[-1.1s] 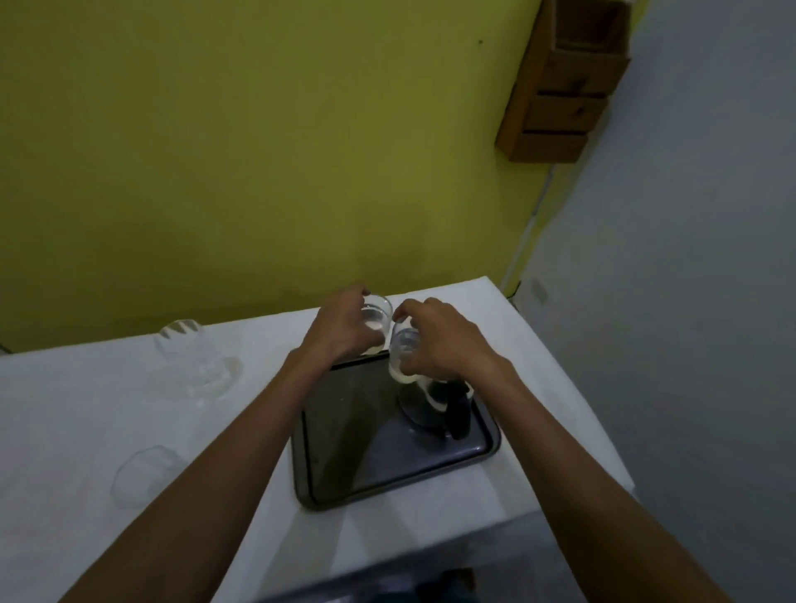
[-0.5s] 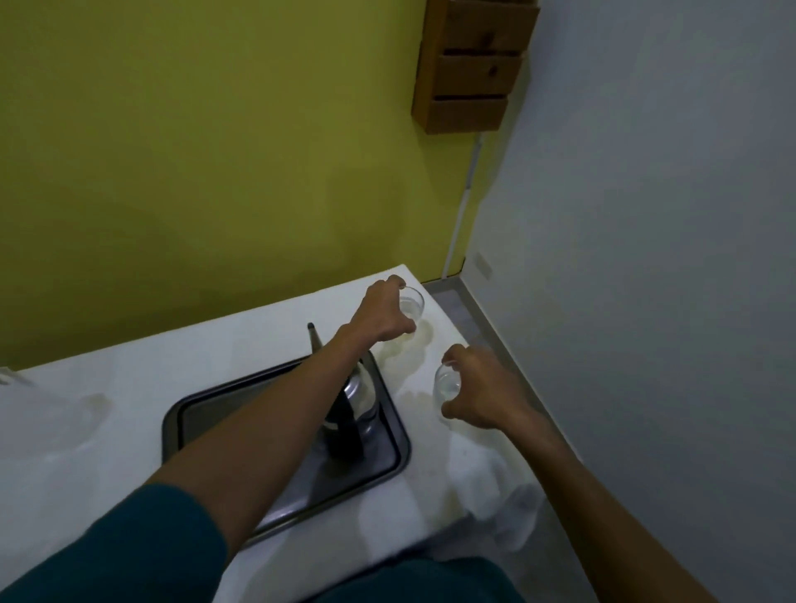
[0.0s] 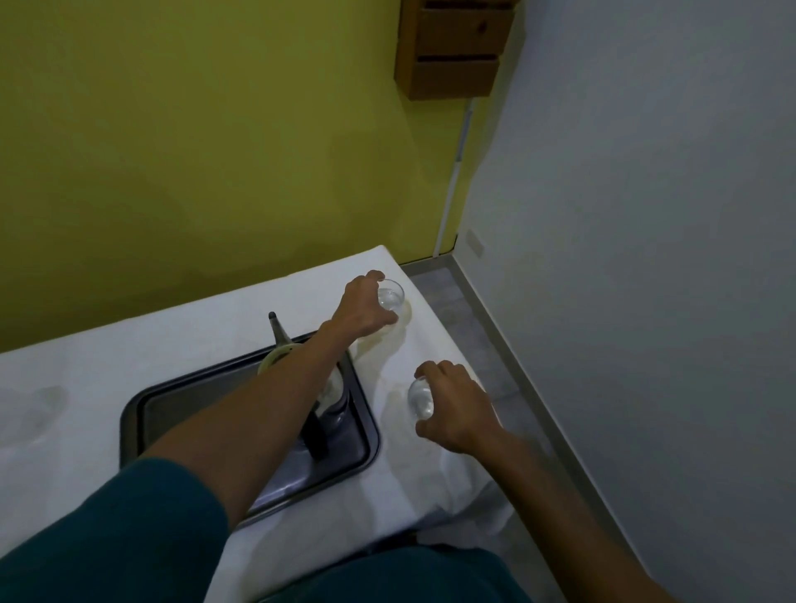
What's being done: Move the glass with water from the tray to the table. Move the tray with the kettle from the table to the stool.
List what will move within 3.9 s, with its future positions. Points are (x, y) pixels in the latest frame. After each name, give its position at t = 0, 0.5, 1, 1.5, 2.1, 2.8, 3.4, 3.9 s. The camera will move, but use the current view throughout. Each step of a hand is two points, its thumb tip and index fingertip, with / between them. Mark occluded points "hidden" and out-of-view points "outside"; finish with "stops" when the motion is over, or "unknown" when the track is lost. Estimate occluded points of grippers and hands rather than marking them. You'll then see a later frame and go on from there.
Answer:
steel kettle with black handle: (311, 394) (311, 394) (307, 379) (250, 403) (275, 393) (154, 594) outside outside
dark rectangular metal tray: (249, 429) (249, 429) (249, 429) (255, 430) (261, 428) outside outside outside
left hand: (401, 321)/(380, 278) (367, 313)/(351, 267) (172, 492)/(153, 473) (163, 530)/(124, 494) (143, 498)/(132, 498) outside unknown
right hand: (412, 426)/(417, 375) (330, 413)/(353, 388) (277, 432)/(299, 436) (217, 469)/(223, 476) (332, 393)/(355, 387) (223, 545)/(227, 519) outside outside

